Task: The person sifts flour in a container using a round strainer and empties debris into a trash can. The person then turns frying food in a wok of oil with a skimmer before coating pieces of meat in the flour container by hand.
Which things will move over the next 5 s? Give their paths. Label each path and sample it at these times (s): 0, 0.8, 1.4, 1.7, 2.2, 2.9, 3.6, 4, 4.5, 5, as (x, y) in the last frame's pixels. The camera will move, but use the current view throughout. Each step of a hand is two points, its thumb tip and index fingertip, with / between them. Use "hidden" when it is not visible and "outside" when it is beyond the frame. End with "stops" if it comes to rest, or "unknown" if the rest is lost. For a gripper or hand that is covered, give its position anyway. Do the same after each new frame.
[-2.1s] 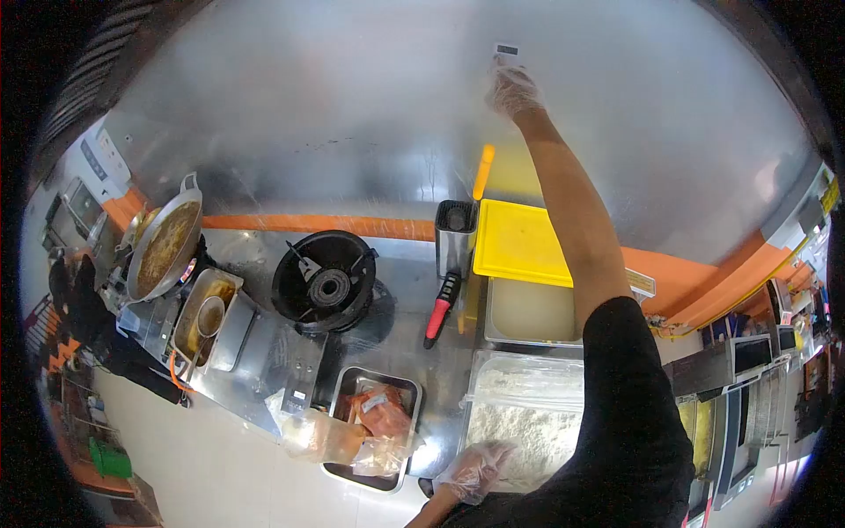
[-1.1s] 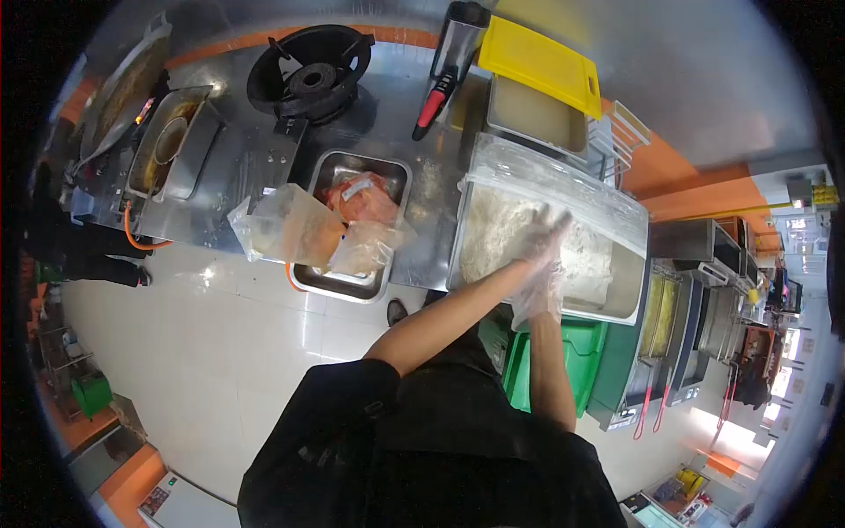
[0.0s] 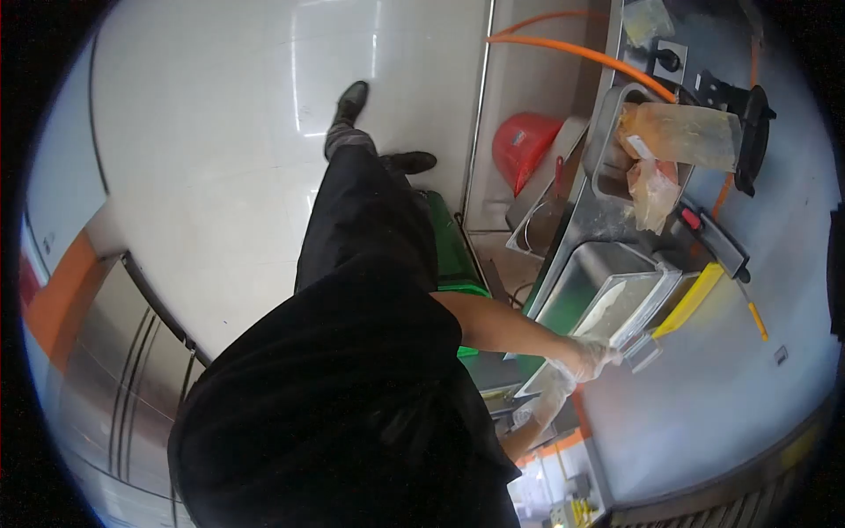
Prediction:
large steel flour pan partly covered with plastic wrap: (597, 314) (597, 314) (597, 314) (597, 314) (587, 322) (571, 353) (577, 318) (582, 304) (572, 296) (572, 296)
round mesh strainer with red handle: (539, 227) (541, 225) (547, 257) (494, 372) (544, 450) (582, 502) (585, 443) (565, 418) (570, 390) (597, 381)
left hand: (597, 372)/(615, 362) (218, 114)/(218, 108) (330, 108)/(338, 91) (586, 273)/(587, 249) (642, 306)/(649, 278) (563, 262)/(576, 264) (603, 271)/(601, 250) (636, 271)/(647, 247) (610, 318)/(620, 302) (624, 243)/(638, 246)
right hand: (568, 390)/(574, 386) (567, 160)/(569, 163) (514, 208)/(513, 199) (441, 358)/(435, 345) (528, 428)/(527, 425) (562, 488)/(561, 488) (558, 434)/(562, 428) (536, 414)/(532, 413) (537, 404)/(530, 403) (573, 387)/(572, 383)

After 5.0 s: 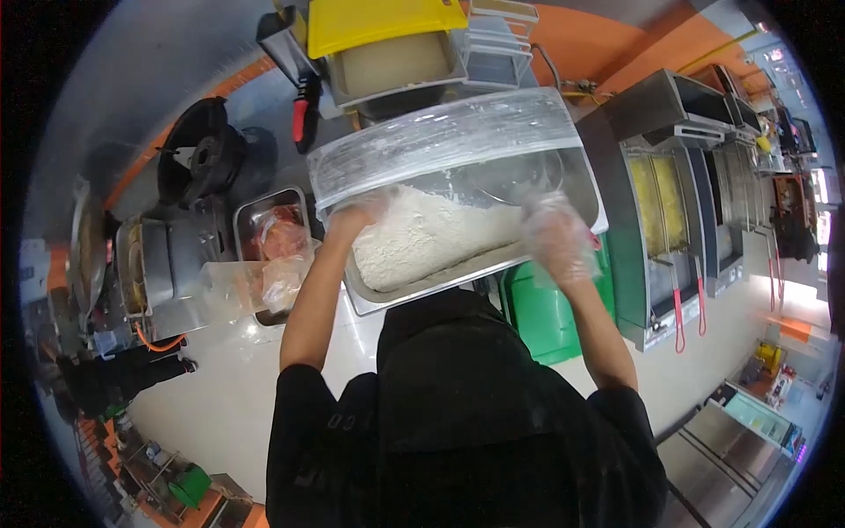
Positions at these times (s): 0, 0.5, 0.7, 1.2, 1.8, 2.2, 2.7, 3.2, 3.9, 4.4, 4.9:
left hand: (364, 189)/(357, 167) (364, 228)/(367, 206) (361, 228)/(361, 202) (361, 230)/(353, 209) (375, 216)/(379, 191) (423, 182)/(442, 143) (422, 163)/(435, 148) (370, 202)/(379, 168) (353, 203)/(368, 164) (359, 210)/(362, 175) (355, 211)/(362, 170)
right hand: (532, 217)/(531, 213) (480, 235)/(470, 223) (410, 240)/(403, 220) (391, 230)/(386, 233) (463, 182)/(441, 188) (472, 174)/(468, 166) (530, 165)/(515, 154) (462, 220)/(458, 196) (368, 197)/(358, 190) (391, 205)/(371, 217) (496, 159)/(470, 159)

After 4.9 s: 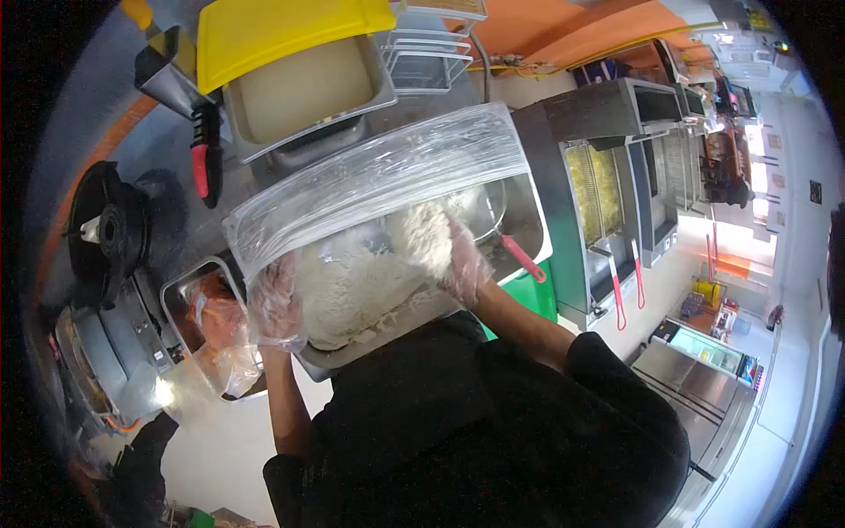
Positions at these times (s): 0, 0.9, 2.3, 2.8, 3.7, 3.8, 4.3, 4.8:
left hand: (293, 294)/(291, 251) (350, 257)/(363, 236) (297, 320)/(290, 301) (308, 329)/(304, 302) (352, 280)/(358, 249) (339, 247)/(358, 216) (388, 245)/(387, 212) (373, 210)/(368, 191)
right hand: (439, 208)/(409, 210) (482, 209)/(478, 197) (320, 291)/(299, 278) (294, 275)/(279, 264) (374, 281)/(357, 267) (401, 254)/(383, 245) (500, 192)/(483, 190) (458, 267)/(458, 248)

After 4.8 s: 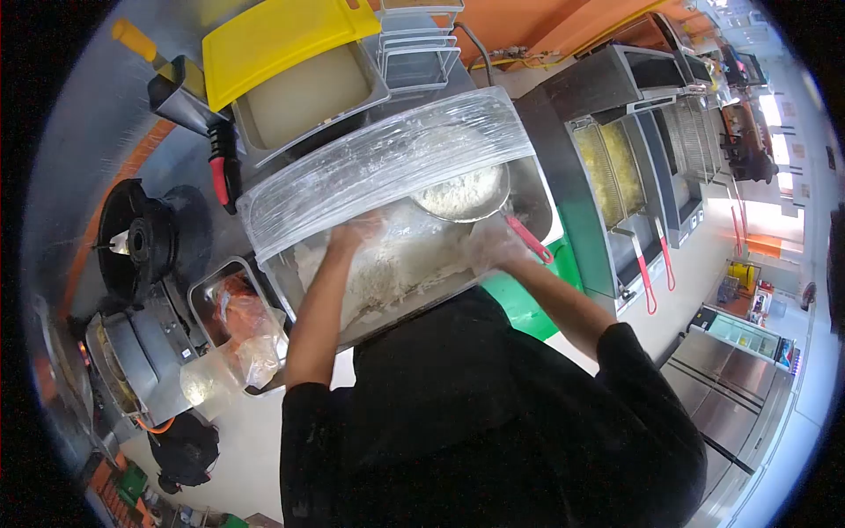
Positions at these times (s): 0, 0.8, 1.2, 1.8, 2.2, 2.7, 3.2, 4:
round mesh strainer with red handle: (459, 182) (462, 182) (484, 192) (489, 196) (467, 180) stops
left hand: (382, 202)/(377, 186) (453, 265)/(454, 252) (388, 267)/(390, 264) (454, 257)/(469, 245) (312, 257)/(339, 240) (314, 236)/(321, 213) (501, 242)/(516, 232) (340, 243)/(353, 226)
right hand: (471, 253)/(471, 234) (477, 239)/(478, 230) (492, 242)/(492, 239) (496, 240)/(496, 241) (414, 223)/(413, 223) (345, 250)/(343, 236) (397, 298)/(401, 299) (419, 268)/(423, 266)

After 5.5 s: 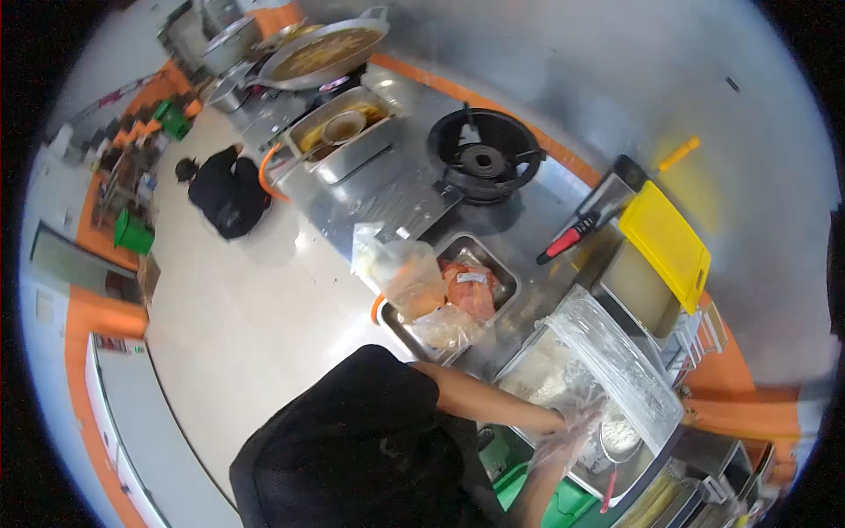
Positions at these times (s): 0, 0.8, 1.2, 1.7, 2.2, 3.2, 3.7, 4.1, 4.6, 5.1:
long-handled metal mesh skimmer: (343, 128) (343, 128) (343, 129) (325, 33) (375, 47) (348, 39) (343, 37) (372, 34) (345, 52) (373, 24)
left hand: (595, 418)/(591, 402) (292, 306)/(321, 301) (232, 304)/(236, 303) (249, 331)/(254, 334) (228, 230)/(232, 232) (255, 149)/(260, 153) (258, 146)/(258, 151) (259, 148)/(258, 151) (256, 151)/(259, 149) (243, 155)/(247, 158)
right hand: (601, 415)/(599, 397) (357, 273)/(374, 272) (283, 150)/(276, 157) (247, 68)/(247, 79) (329, 46)/(340, 44) (296, 34)/(303, 41) (287, 42)/(290, 37) (317, 36)/(326, 32) (303, 34)/(309, 39) (327, 23)/(338, 26)

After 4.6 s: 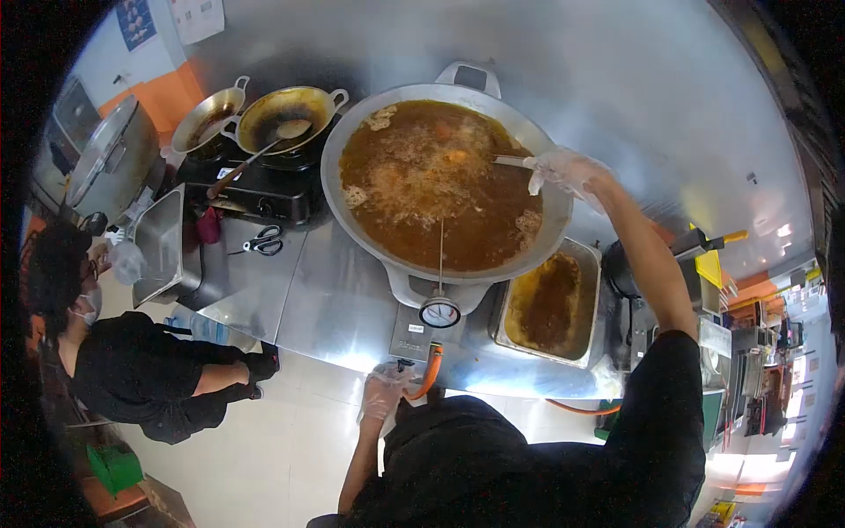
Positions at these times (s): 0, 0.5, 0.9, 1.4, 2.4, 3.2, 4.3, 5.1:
long-handled metal mesh skimmer: (465, 156) (492, 103) (540, 161) (447, 210) (459, 100) (432, 136) (527, 193) (421, 172)
left hand: (404, 376)/(401, 369) (366, 391)/(363, 387) (347, 428)/(351, 431) (361, 453)/(366, 456) (356, 443)/(361, 445) (361, 446)/(366, 447) (357, 441)/(360, 442) (352, 445)/(357, 447)
right hand: (535, 165)/(530, 172) (563, 144)/(574, 153) (610, 187)/(617, 182) (525, 219)/(530, 242) (538, 150)/(552, 155) (504, 176)/(515, 170) (619, 200)/(612, 196) (490, 202)/(495, 229)

